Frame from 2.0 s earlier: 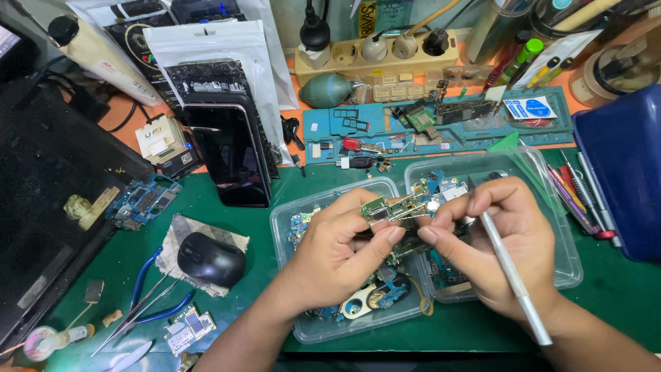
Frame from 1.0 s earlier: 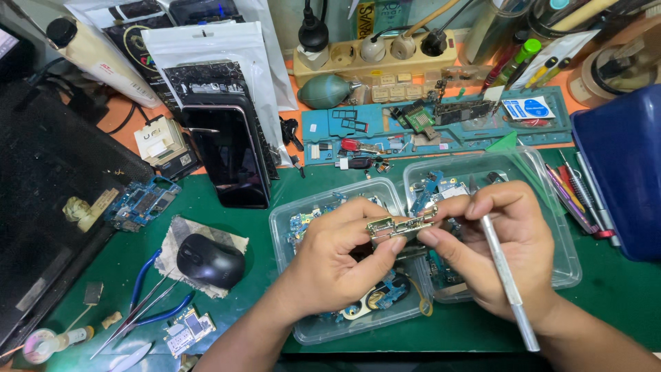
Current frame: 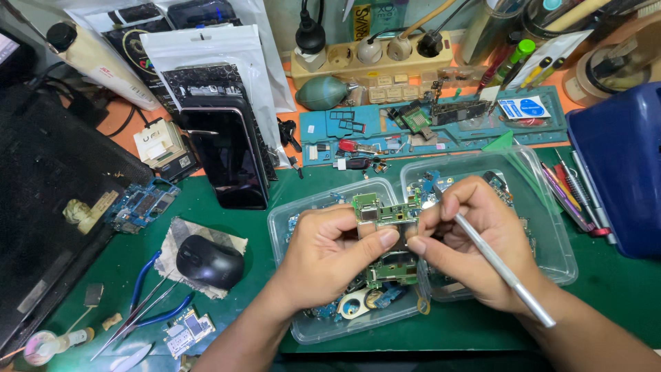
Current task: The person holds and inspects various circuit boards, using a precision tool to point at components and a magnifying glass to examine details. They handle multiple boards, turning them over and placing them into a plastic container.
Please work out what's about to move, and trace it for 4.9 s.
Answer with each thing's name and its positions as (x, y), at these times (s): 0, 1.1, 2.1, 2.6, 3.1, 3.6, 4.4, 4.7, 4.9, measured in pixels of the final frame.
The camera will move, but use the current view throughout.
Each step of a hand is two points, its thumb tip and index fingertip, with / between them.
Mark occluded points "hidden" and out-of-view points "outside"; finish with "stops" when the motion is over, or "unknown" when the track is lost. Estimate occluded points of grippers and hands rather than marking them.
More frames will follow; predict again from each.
green circuit board with metal shields: (386, 214) (388, 233) (390, 237) (363, 221) (366, 236) (362, 230) (357, 273) stops
silver precision knife: (492, 258) (514, 260) (500, 256) (477, 289) (472, 277) (522, 249) outside (504, 198) (496, 198)
left hand: (393, 234)/(363, 257) (389, 240)/(377, 171) (390, 233)/(378, 174) (394, 232)/(368, 191) (372, 217)/(359, 164) (365, 211)/(349, 152) (345, 185)/(342, 174) (334, 171)/(330, 171) (338, 173)/(333, 173)
right hand: (417, 245)/(449, 218) (428, 233)/(457, 220) (419, 231)/(455, 213) (405, 254)/(442, 238) (402, 242)/(429, 228) (458, 207)/(465, 192) (635, 129)/(558, 151) (521, 199)/(489, 189) (522, 203)/(501, 204)

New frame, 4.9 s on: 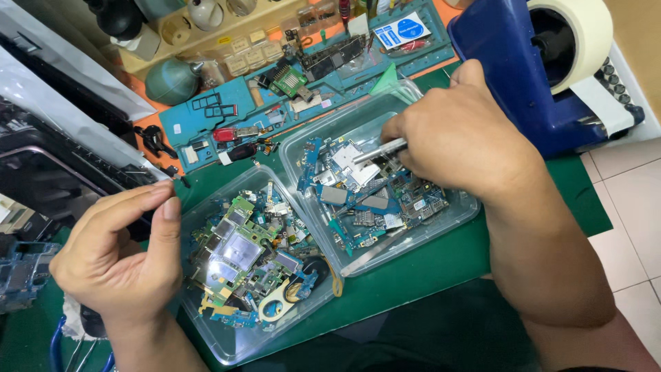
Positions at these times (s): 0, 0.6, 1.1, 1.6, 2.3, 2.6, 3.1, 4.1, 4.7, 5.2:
silver precision knife: (387, 149) (446, 89) (366, 162) (377, 162) (379, 166) (380, 167) (379, 165) (344, 227) (335, 252) (337, 255)
blue circuit board with exposed dark green chips: (357, 163) (386, 109) (289, 214) (292, 216) (294, 218) (294, 220) (293, 222) (264, 197) (262, 201) (263, 204)
left hand: (169, 192)/(161, 195) (177, 191)/(174, 194) (261, 266)/(222, 215) (258, 268)/(217, 218) (258, 267)/(222, 224) (261, 268)/(223, 225) (259, 274)/(220, 226) (235, 240)/(228, 194) (242, 244)/(226, 198) (243, 244)/(224, 205)
right hand: (412, 147)/(396, 153) (421, 96)/(408, 86) (323, 188)/(314, 175) (329, 187)/(318, 179) (331, 190)/(317, 175) (330, 192)/(316, 173) (329, 191)/(314, 175) (292, 234)/(277, 158) (282, 266)/(261, 188) (283, 260)/(262, 193)

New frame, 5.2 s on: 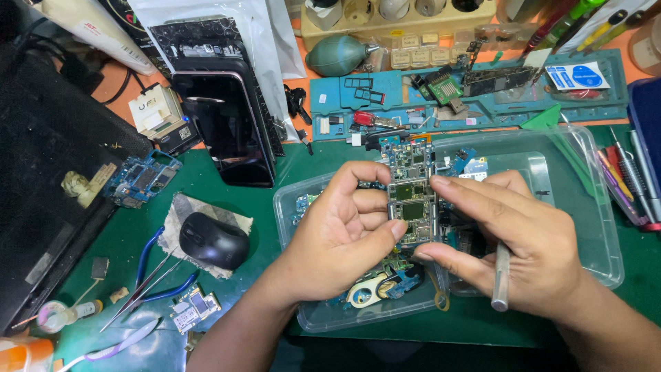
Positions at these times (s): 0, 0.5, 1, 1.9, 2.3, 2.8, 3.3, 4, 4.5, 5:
silver precision knife: (501, 271) (501, 271) (499, 273) (494, 277) (493, 280) (490, 279) stops
right hand: (420, 255)/(441, 185) (422, 261)/(439, 185) (420, 263)/(438, 184) (418, 265)/(439, 185) (417, 273)/(439, 186) (416, 268)/(437, 186) (413, 264)/(436, 190) (414, 267)/(437, 186) (416, 268)/(446, 176) (417, 272)/(443, 179)

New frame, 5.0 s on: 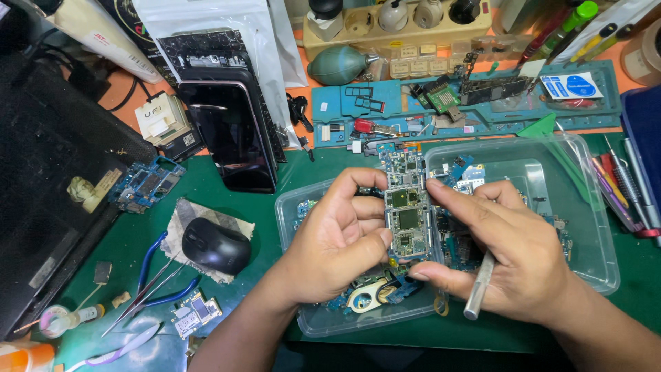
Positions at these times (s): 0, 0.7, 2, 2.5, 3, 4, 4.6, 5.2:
silver precision knife: (481, 281) (475, 213) (369, 320) (557, 156) (532, 282) (505, 283) (520, 291) (533, 294)
blue circuit board with exposed dark green chips: (407, 204) (356, 178) (349, 179) (370, 186) (389, 198) (390, 194) (406, 208) (412, 210)
cream and black magnifying loupe: (373, 295) (373, 295) (348, 314) (494, 189) (455, 247) (451, 249) (466, 248) (484, 257)
left hand: (389, 233)/(389, 191) (361, 195)/(337, 169) (351, 197)/(331, 166) (367, 203)/(351, 170) (385, 212)/(363, 185) (379, 211)/(363, 174) (391, 228)/(378, 185) (388, 225)/(380, 184)
right hand: (415, 275)/(439, 185) (469, 225)/(484, 209) (373, 312)/(367, 306) (525, 151)/(479, 160) (433, 276)/(461, 244) (444, 277)/(458, 217) (455, 282)/(475, 211) (472, 282)/(476, 211)

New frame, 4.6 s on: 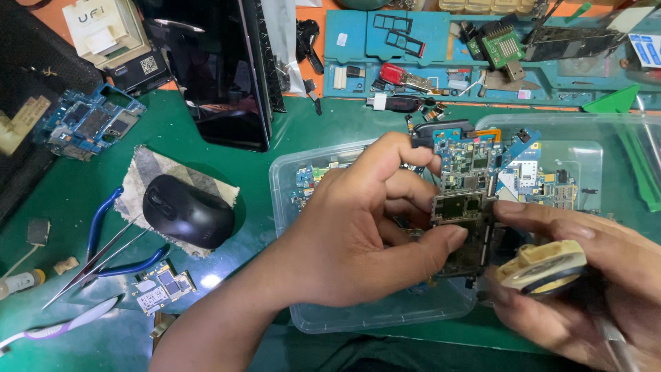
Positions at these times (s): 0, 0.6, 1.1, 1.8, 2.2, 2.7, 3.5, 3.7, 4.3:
silver precision knife: (612, 336) (616, 333) (609, 333) outside outside (637, 361) (610, 331) (608, 333) hidden
blue circuit board with exposed dark green chips: (464, 205) (469, 206) (466, 206) (457, 203) (452, 201) (438, 191) (438, 182) (438, 182) (431, 182)
cream and black magnifying loupe: (543, 269) (555, 278) (550, 278) outside outside (556, 277) (538, 280) (537, 279) (642, 278)
left hand: (456, 240)/(434, 170) (458, 238)/(440, 169) (452, 239)/(438, 169) (451, 224)/(423, 176) (453, 224)/(424, 170) (438, 206)/(417, 96) (416, 184)/(394, 115) stops
right hand: (503, 298)/(561, 220) (520, 297)/(547, 213) (503, 305)/(571, 234) (610, 253)/outside (583, 253)/outside (501, 287)/(562, 228) (500, 302)/(561, 241) (499, 306)/(561, 240) (580, 294)/(589, 192)

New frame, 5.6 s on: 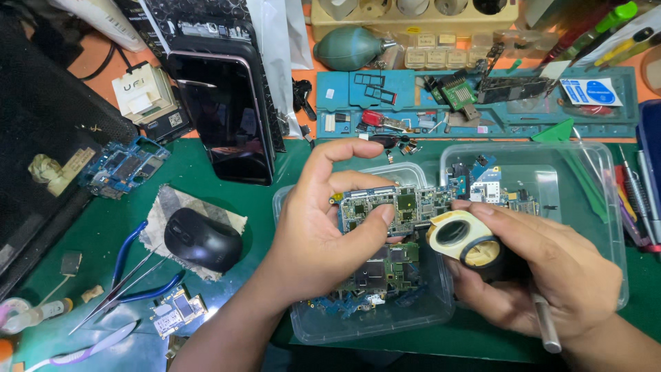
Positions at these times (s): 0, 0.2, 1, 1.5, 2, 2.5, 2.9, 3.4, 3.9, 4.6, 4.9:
silver precision knife: (544, 320) (545, 321) (619, 295) (606, 298) (605, 297) (601, 295) outside outside outside outside outside
blue circuit board with exposed dark green chips: (401, 207) (401, 206) (404, 209) (407, 212) (406, 212) (405, 213) (408, 264) hidden hidden (516, 335) hidden
cream and black magnifying loupe: (470, 244) (471, 243) (592, 223) (570, 232) (566, 230) (559, 230) outside outside outside outside outside
narrow blue L-shaped circuit board: (474, 215) (474, 215) (474, 215) (474, 215) (474, 215) (474, 215) (474, 215) (474, 215) (519, 236) (490, 208) (475, 218)
left hand: (388, 211)/(373, 156) (389, 212)/(374, 153) (389, 213)/(377, 156) (387, 209)/(374, 154) (376, 212)/(373, 157) (377, 213)/(376, 155) (399, 255)/(401, 229) (525, 281)/(517, 272) (539, 205)/(530, 218) (486, 274)/(515, 241) (505, 310)/(486, 268)
right hand: (452, 267)/(477, 210) (452, 270)/(479, 208) (560, 250)/(571, 202) (539, 262)/(555, 201) (535, 261)/(555, 205) (527, 258)/(551, 202) outside outside outside outside outside

